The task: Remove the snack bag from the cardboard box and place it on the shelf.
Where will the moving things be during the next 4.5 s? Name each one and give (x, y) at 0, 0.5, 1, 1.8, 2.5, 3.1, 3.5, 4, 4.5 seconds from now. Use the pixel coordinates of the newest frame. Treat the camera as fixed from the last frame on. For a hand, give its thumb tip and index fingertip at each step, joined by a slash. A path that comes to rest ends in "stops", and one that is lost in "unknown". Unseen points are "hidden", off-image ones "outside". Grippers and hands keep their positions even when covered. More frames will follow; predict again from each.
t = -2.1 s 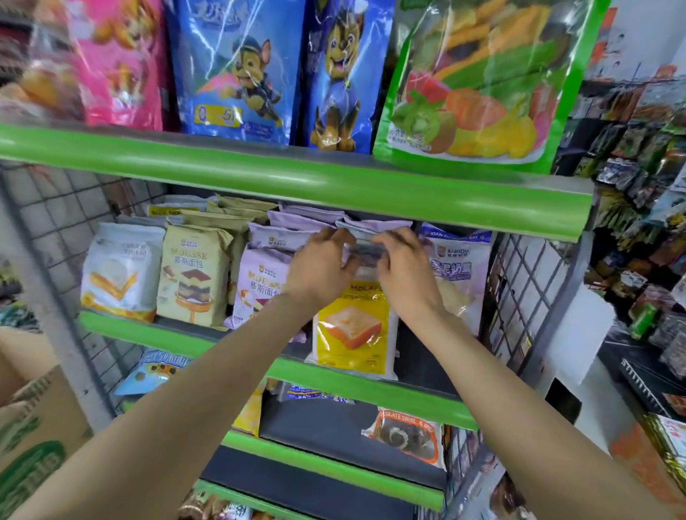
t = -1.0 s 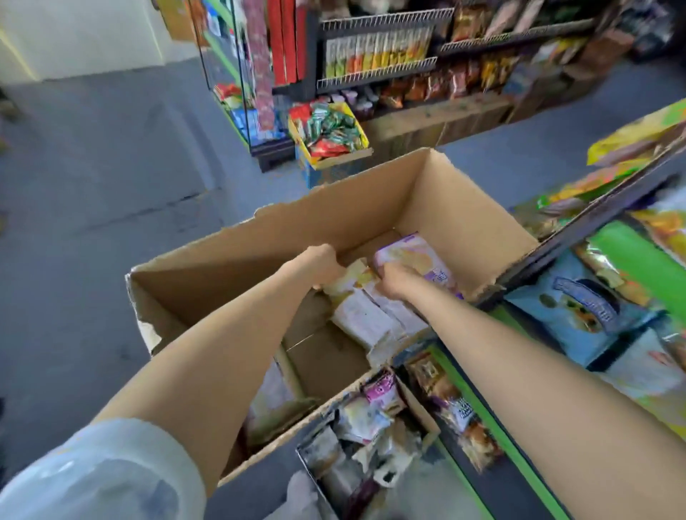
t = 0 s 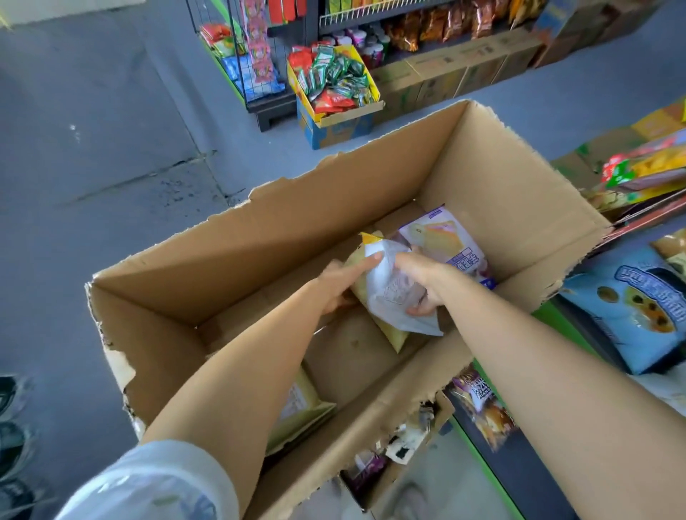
beige mousse bread bag: (370, 295) (480, 175) hidden hidden hidden hidden hidden hidden hidden
white bread bag with orange sandwich picture: (397, 287) (513, 259) hidden hidden hidden hidden hidden hidden hidden
left hand: (387, 249)/(366, 272) (533, 160)/(500, 177) unknown
right hand: (392, 261)/(398, 257) (538, 135)/(467, 192) unknown

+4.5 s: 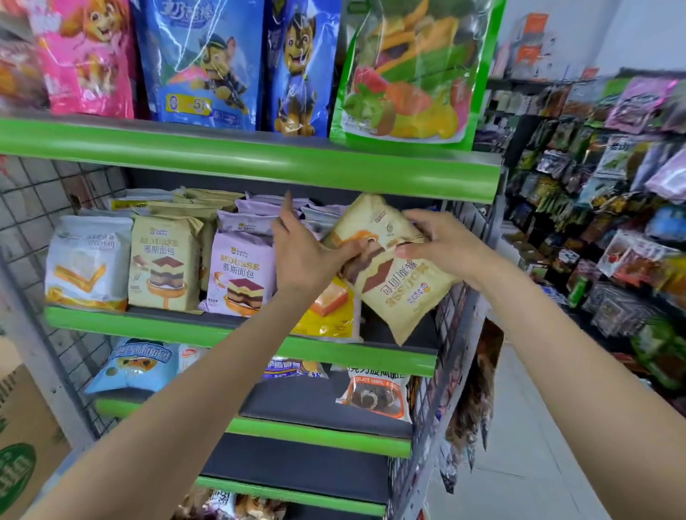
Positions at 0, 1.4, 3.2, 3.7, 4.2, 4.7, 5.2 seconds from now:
beige mousse bread bag: (391, 266) (409, 272) hidden hidden hidden hidden hidden
large brown cardboard box with green logo: (24, 440) (24, 440) (24, 440) (24, 440) (24, 440) outside outside
left hand: (367, 237)/(298, 199) (394, 265)/(406, 241) outside outside outside outside outside
right hand: (392, 252)/(384, 221) (408, 262)/(423, 229) unknown

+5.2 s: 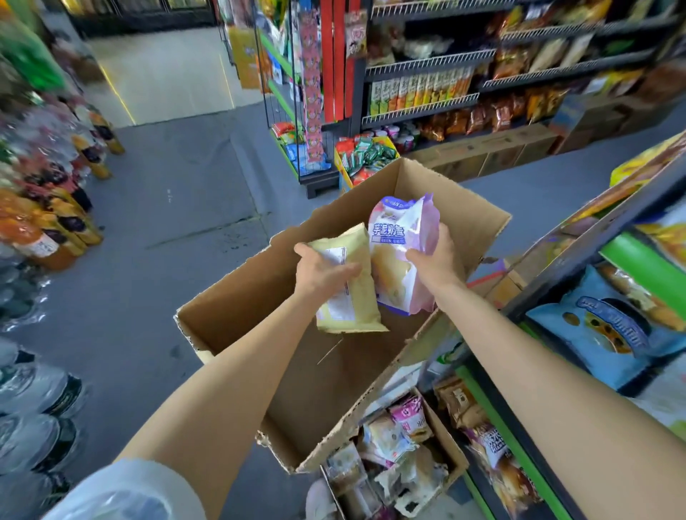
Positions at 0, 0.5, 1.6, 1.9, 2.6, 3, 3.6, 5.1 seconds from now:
purple taro bread bag: (402, 254) (499, 196) hidden hidden hidden hidden hidden hidden
beige pork floss bread bag: (345, 281) (452, 200) hidden hidden hidden hidden outside outside
left hand: (359, 263)/(314, 250) (448, 164)/(428, 169) unknown
right hand: (406, 249)/(427, 225) (516, 187)/(530, 176) unknown

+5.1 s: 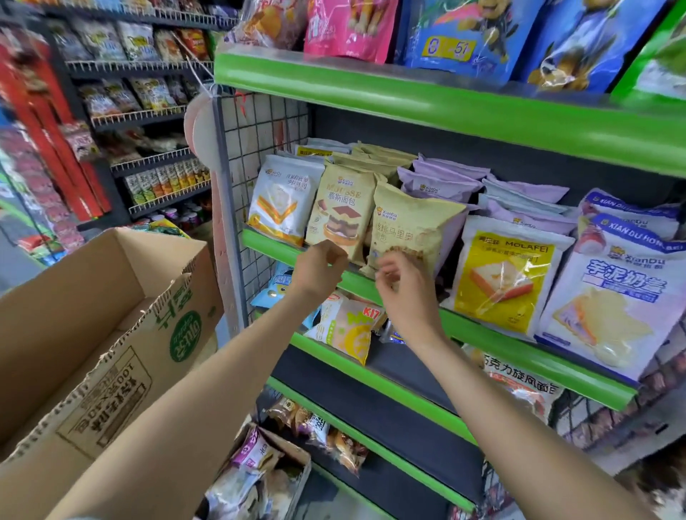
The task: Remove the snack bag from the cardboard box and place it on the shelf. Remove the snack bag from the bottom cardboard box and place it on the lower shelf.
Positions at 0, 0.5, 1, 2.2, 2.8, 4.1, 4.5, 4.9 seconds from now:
large brown cardboard box with green logo: (102, 354) (35, 371) (196, 361) stops
small white and blue cake packet: hidden (225, 494) (225, 494) (225, 494) (230, 502) (303, 362) (312, 329) (315, 321)
small white and blue cake packet: hidden outside outside outside outside (283, 383) (287, 354) (291, 358)
left hand: (342, 256)/(345, 258) (146, 343)/(131, 325) (135, 402)/(146, 374) outside outside (273, 371)/(277, 369) (279, 348)/(285, 338) (284, 347)/(288, 350)
right hand: (379, 274)/(375, 266) (193, 346)/(189, 324) (151, 380)/(144, 367) outside/(221, 508) (236, 482)/(227, 475) (297, 373)/(304, 359) (310, 340)/(317, 336) (312, 332)/(330, 327)

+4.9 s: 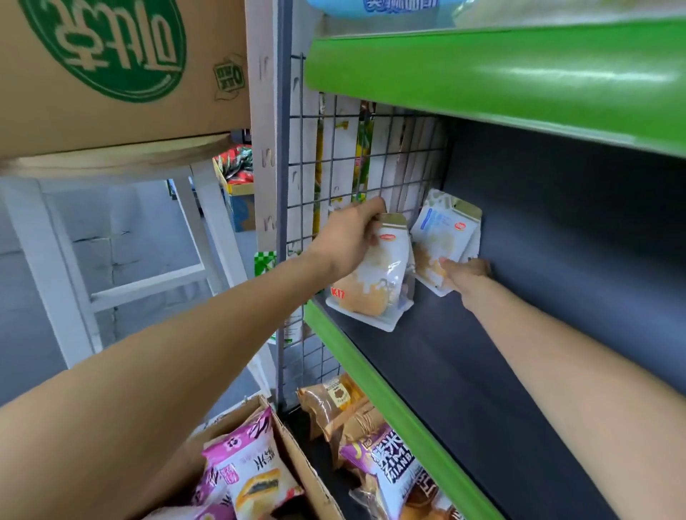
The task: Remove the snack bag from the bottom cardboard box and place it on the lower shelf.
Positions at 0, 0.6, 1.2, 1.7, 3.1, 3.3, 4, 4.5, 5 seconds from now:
small white and blue cake packet: (443, 241) (464, 226) stops
small white and blue cake packet: (375, 273) (405, 247) (419, 246) (423, 239) stops
small white and blue cake packet: outside outside outside outside (216, 516) (194, 486) (282, 288) (399, 235) (392, 262)
white chocolate cake packet: outside outside outside outside outside outside (194, 513) (324, 340) (337, 305)
left hand: (368, 224)/(377, 230) (392, 238)/(393, 186) (393, 284)/(397, 261) (246, 353)/(257, 348) (105, 514)/(118, 493) (110, 433)/(117, 431) (208, 298)/(199, 363) (322, 236)/(313, 277) (334, 212)/(321, 250)
right hand: (432, 255)/(468, 267) (405, 269)/(424, 261) (417, 271)/(454, 253) (271, 372)/(268, 346) (232, 461)/(227, 450) (212, 423)/(198, 430) (352, 376)/(290, 356) (406, 249)/(408, 233) (393, 258)/(404, 255)

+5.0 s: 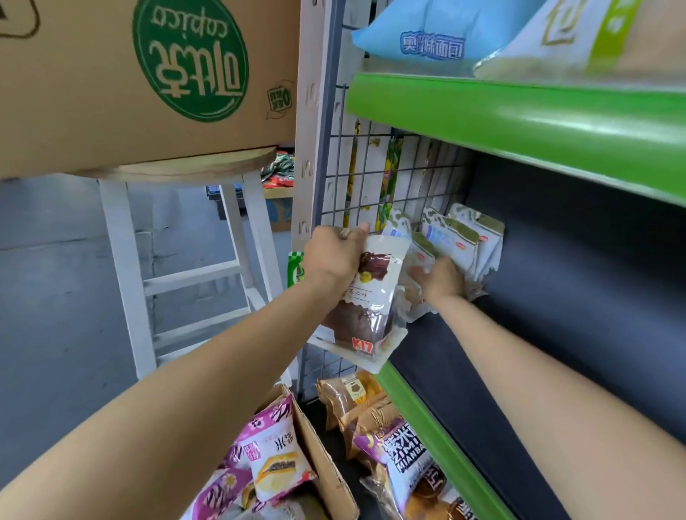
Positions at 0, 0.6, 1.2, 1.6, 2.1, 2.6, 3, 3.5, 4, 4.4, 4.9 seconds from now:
white chocolate cake packet: (362, 300) (437, 308) (514, 291) (516, 291) stops
white chocolate cake packet: outside outside outside outside outside outside outside outside outside (192, 469) (156, 403)
magenta and white bread packet: hidden hidden hidden hidden hidden (168, 516) (203, 503) stops
left hand: (363, 220)/(350, 252) (426, 227)/(415, 241) (436, 305)/(468, 267) (433, 314)/(467, 267) (334, 352)/(336, 351) outside outside/(94, 489) outside/(121, 483) (131, 504)/(135, 491) (80, 494)/(119, 460) (187, 377)/(147, 411)
right hand: (414, 265)/(424, 262) (437, 314)/(450, 283) (524, 295)/(533, 284) (512, 301)/(551, 299) (365, 361)/(368, 340) outside/(175, 491) outside/(245, 503) outside outside (220, 476)/(215, 467) (253, 428)/(265, 437)

